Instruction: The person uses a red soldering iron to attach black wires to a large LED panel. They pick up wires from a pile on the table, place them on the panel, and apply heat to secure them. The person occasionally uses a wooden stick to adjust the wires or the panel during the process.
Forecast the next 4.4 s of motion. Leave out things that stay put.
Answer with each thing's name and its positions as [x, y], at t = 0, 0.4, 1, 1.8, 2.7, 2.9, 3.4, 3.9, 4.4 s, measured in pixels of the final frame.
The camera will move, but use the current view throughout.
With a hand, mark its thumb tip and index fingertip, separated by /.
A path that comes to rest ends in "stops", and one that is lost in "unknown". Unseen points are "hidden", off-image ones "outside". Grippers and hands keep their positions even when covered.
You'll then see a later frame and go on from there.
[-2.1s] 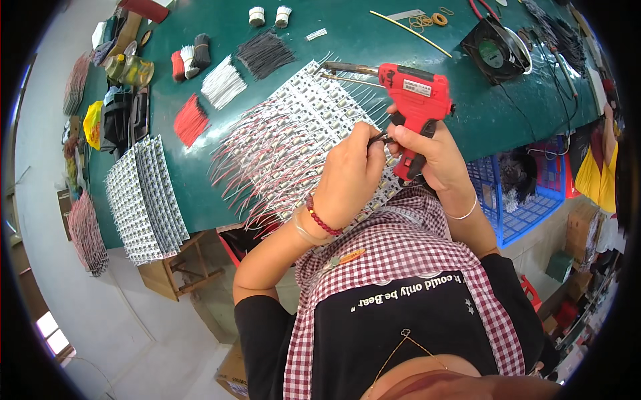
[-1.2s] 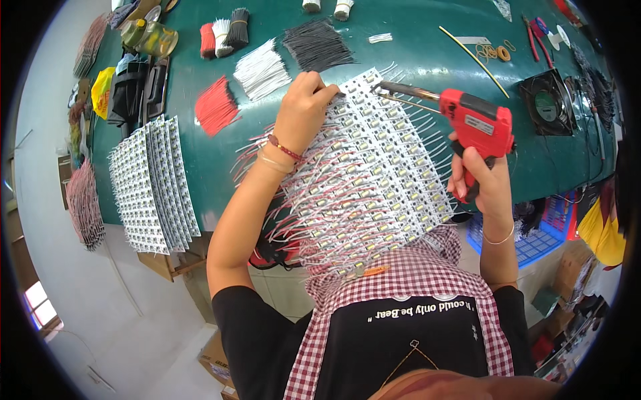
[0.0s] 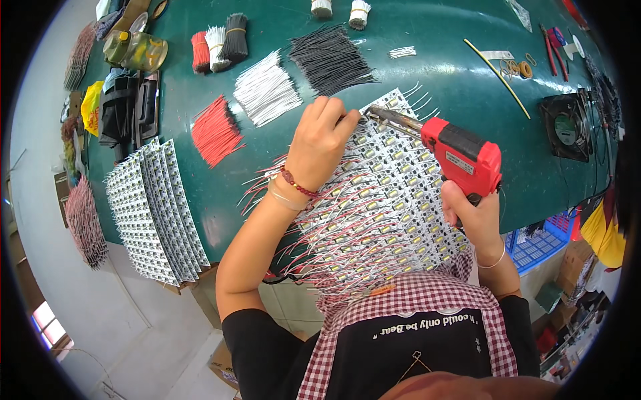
red soldering gun: [454, 151] [464, 152] [467, 166] [473, 173] [473, 188] [473, 189] [474, 199] [476, 203] [470, 203]
small bunch of black wires: [361, 115] [362, 116] [369, 128] [370, 129] [379, 141] [379, 140] [388, 153] stops
left hand: [340, 127]/[355, 114] [339, 127]/[356, 114] [348, 142]/[365, 128] [350, 140]/[365, 128] [360, 153]/[374, 141] [361, 153]/[371, 142] [368, 166]/[382, 153] stops
right hand: [442, 185]/[444, 176] [448, 188]/[453, 186] [455, 196]/[458, 199] [458, 205]/[461, 204] [454, 222]/[459, 197] [456, 223]/[459, 203] [459, 232]/[461, 214] [457, 236]/[460, 220] [452, 235]/[457, 214]

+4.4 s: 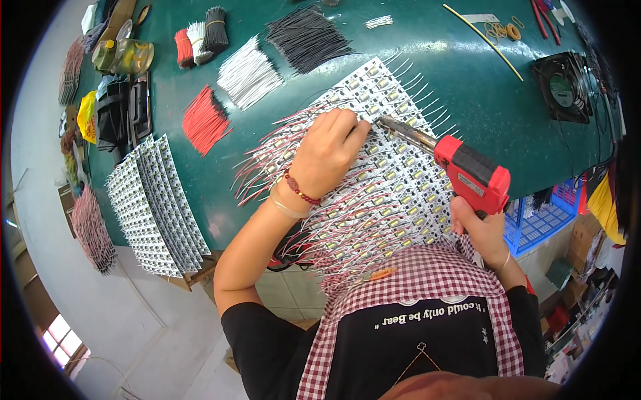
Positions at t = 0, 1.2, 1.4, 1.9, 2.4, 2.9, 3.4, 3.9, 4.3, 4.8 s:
red soldering gun: [465, 170] [471, 188] [483, 186] [469, 188] [489, 198] [477, 203] stops
small bunch of black wires: [371, 123] [382, 136] [382, 135] [382, 134] [384, 136] [393, 145] stops
left hand: [356, 141]/[364, 127] [365, 150]/[375, 138] [365, 151]/[373, 139] [365, 151]/[372, 140] [366, 154]/[378, 138] [373, 160]/[389, 146] stops
right hand: [449, 205]/[452, 183] [454, 219]/[455, 211] [463, 216]/[462, 212] [450, 222]/[453, 216] [473, 226]/[467, 200] [464, 227]/[459, 239] [460, 228]/[458, 243] [461, 228]/[458, 241] [463, 231]/[457, 213] [460, 230]/[459, 246]

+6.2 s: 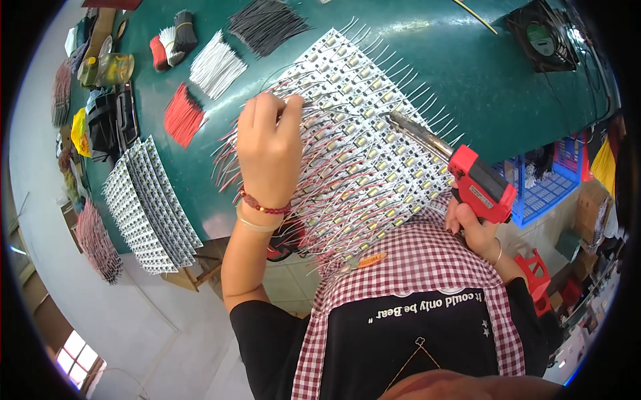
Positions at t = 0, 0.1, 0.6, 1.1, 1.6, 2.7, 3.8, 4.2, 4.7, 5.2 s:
red soldering gun: [476, 179] [475, 179] [464, 185] [462, 184] [445, 185] [440, 154] [469, 194] [476, 208] [481, 197] [488, 190]
small bunch of black wires: [284, 104] [360, 127] [368, 129] [370, 129] hidden [389, 189] [435, 237] [420, 241] [424, 248] [433, 231]
left hand: [305, 123]/[307, 108] [333, 132]/[345, 119] [350, 144]/[364, 129] [352, 145]/[366, 129] [346, 148]/[359, 137] [399, 187]/[399, 181] [453, 231]/[453, 228] [437, 230]/[439, 229] [443, 238]/[445, 234] [447, 223]/[449, 223]
right hand: [459, 206]/[452, 181] [457, 206]/[451, 181] [446, 213]/[442, 204] [443, 214]/[441, 210] [427, 218]/[429, 203] [431, 208]/[431, 170] [458, 236]/[473, 187] [466, 251]/[472, 215] [464, 253]/[464, 223] [473, 236]/[480, 210]

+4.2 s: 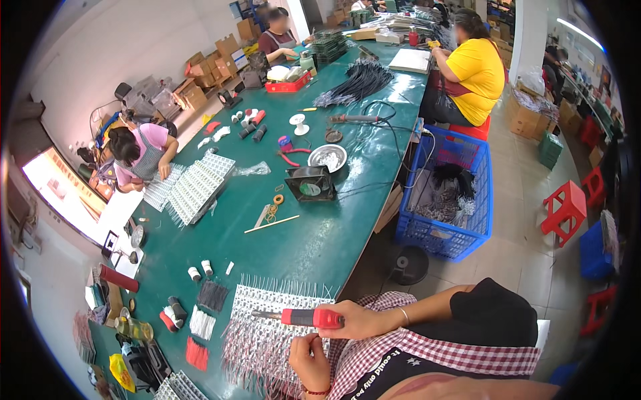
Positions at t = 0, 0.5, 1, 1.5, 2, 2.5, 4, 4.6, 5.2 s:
red soldering gun: [306, 318] [303, 313] [311, 306] [301, 314] [306, 308] [354, 274] [376, 292] [381, 293] [387, 293]
small bunch of black wires: [311, 348] [311, 349] [316, 340] [311, 341] [310, 342] [290, 330] [294, 320] stops
left hand: [318, 338]/[317, 337] [318, 339]/[318, 337] [322, 332]/[321, 331] [316, 337]/[314, 334] [311, 337]/[310, 335] [289, 341]/[286, 331] [293, 335]/[290, 321] stops
right hand: [321, 335]/[314, 321] [318, 337]/[315, 326] [324, 327]/[321, 315] [317, 329]/[307, 315] [316, 328]/[313, 319] [358, 291]/[350, 286] [379, 315]/[380, 317] [384, 318]/[384, 318] [388, 322]/[388, 322]

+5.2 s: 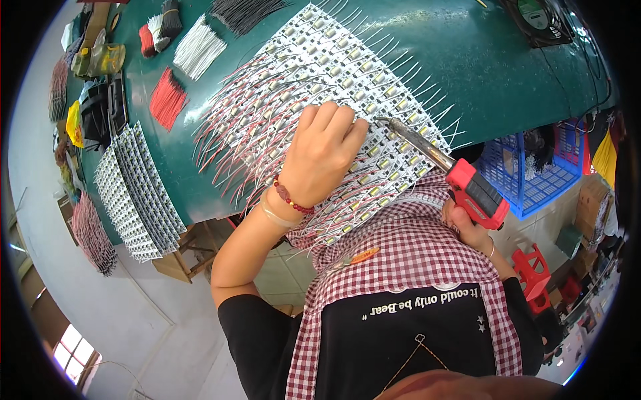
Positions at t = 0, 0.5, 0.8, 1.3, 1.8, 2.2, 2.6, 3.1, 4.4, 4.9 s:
red soldering gun: [471, 188] [465, 192] [468, 190] [472, 196] [468, 201] [472, 203] [476, 205] [470, 214] [478, 215] [473, 218]
small bunch of black wires: [370, 121] [370, 122] [369, 121] [374, 138] [380, 135] [380, 135] [380, 138] [389, 147] [386, 146] [397, 156]
left hand: [349, 138]/[365, 124] [351, 134]/[364, 123] [350, 135]/[362, 123] [347, 157]/[365, 138] [357, 153]/[374, 136] [359, 154]/[375, 137] [363, 157]/[378, 141] [371, 167]/[381, 147] [369, 160]/[378, 146] [379, 171]/[394, 157]
right hand: [443, 215]/[442, 213] [441, 214]/[441, 210] [442, 214]/[441, 215] [447, 219]/[444, 219] [443, 223]/[444, 220] [446, 224]/[446, 223] [450, 228]/[448, 223] [446, 233]/[450, 230] [452, 235]/[453, 235] [449, 239]/[451, 236]

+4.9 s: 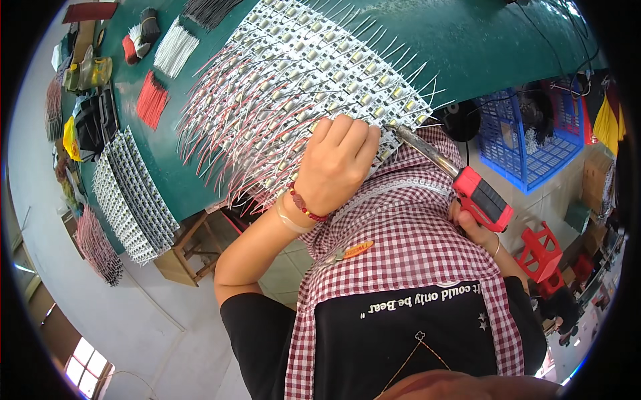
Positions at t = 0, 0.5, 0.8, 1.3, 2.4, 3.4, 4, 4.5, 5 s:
red soldering gun: [475, 193] [470, 196] [480, 198] [481, 201] [473, 203] [471, 203] [487, 195] [512, 118] [530, 81]
small bunch of black wires: [381, 127] [381, 127] [380, 126] [384, 136] [389, 139] [389, 137] hidden hidden hidden
left hand: [364, 146]/[377, 129] [362, 145]/[375, 127] [363, 145]/[375, 126] [367, 153]/[380, 134] [373, 156]/[385, 137] [371, 159]/[379, 139] [370, 156]/[383, 139] [240, 145]/[240, 136] [226, 7]/[221, 11]
right hand: [452, 218]/[453, 215] [450, 219]/[452, 217] [454, 220]/[455, 219] [456, 222]/[457, 219] [455, 225]/[457, 219] [453, 225]/[455, 217] [465, 218]/[456, 207] [509, 141]/[482, 119] [526, 108]/[495, 82]

